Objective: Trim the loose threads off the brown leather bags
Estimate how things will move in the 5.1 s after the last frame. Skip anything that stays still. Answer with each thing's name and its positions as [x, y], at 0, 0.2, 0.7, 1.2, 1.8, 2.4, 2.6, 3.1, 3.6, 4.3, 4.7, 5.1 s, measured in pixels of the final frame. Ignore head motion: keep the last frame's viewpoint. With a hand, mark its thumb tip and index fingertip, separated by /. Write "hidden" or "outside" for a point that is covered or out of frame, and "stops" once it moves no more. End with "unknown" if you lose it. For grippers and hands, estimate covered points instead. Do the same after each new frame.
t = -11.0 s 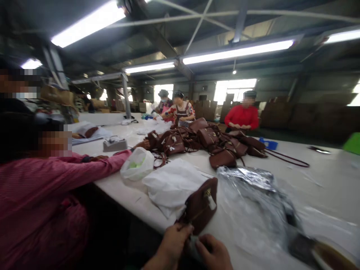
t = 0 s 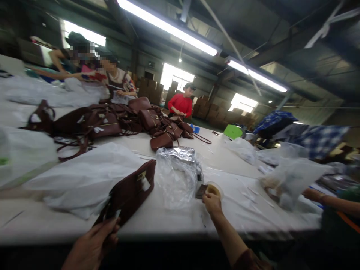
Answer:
left hand: [117, 218]/[115, 222] [117, 222]/[117, 224] [116, 225]/[119, 228] [116, 225]/[120, 229] [111, 227]/[113, 231] [114, 230]/[115, 231] [115, 229]/[117, 231] [114, 233]/[116, 232] [113, 235]/[112, 237] [112, 232]/[108, 230] [112, 232]/[111, 235] [113, 229]/[113, 229]
right hand: [203, 197]/[203, 201] [185, 208]/[182, 208] [118, 223]/[115, 231] [119, 219]/[120, 220] [121, 223]/[116, 227] [114, 224]/[122, 228] [121, 224]/[124, 226] [115, 226]/[118, 231] [117, 225]/[121, 231] [116, 227]/[120, 230] [116, 228]/[119, 232] [114, 228]/[117, 234]

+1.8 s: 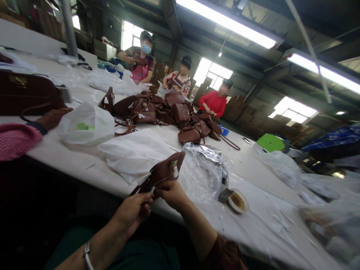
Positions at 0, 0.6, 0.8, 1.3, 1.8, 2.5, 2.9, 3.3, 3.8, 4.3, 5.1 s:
left hand: [151, 194]/[151, 196] [152, 197]/[153, 197] [153, 196]/[154, 198] [155, 198]/[154, 198] [153, 199]/[151, 201] [150, 197]/[148, 195] [153, 197]/[150, 199] [152, 195]/[151, 195] [153, 199]/[154, 193] [149, 203]/[150, 195] [152, 205]/[150, 203]
right hand: [158, 193]/[154, 195] [151, 192]/[156, 198] [156, 194]/[158, 197] [153, 194]/[155, 199] [154, 194]/[156, 199] [155, 194]/[157, 198] [154, 195]/[155, 199] stops

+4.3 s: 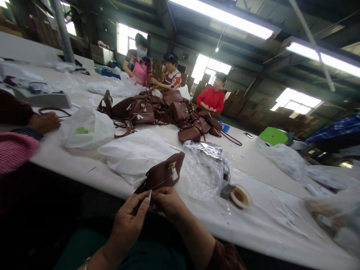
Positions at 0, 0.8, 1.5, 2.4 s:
left hand: [148, 202]/[150, 194] [152, 204]/[150, 202] stops
right hand: [150, 193]/[150, 200] [152, 196]/[152, 199] [157, 198]/[154, 202] [153, 196]/[155, 202]

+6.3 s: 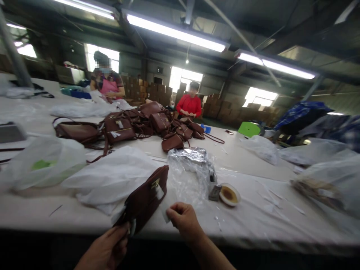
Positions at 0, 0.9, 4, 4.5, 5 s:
brown leather bag with gold clasp: [144, 200] [142, 203] hidden hidden [150, 179]
small strip of clear tape: [168, 205] [129, 239] hidden hidden hidden
left hand: [130, 228]/[127, 228] [124, 227]/[127, 236] unknown
right hand: [168, 211]/[169, 217] [129, 237]/[128, 245] unknown

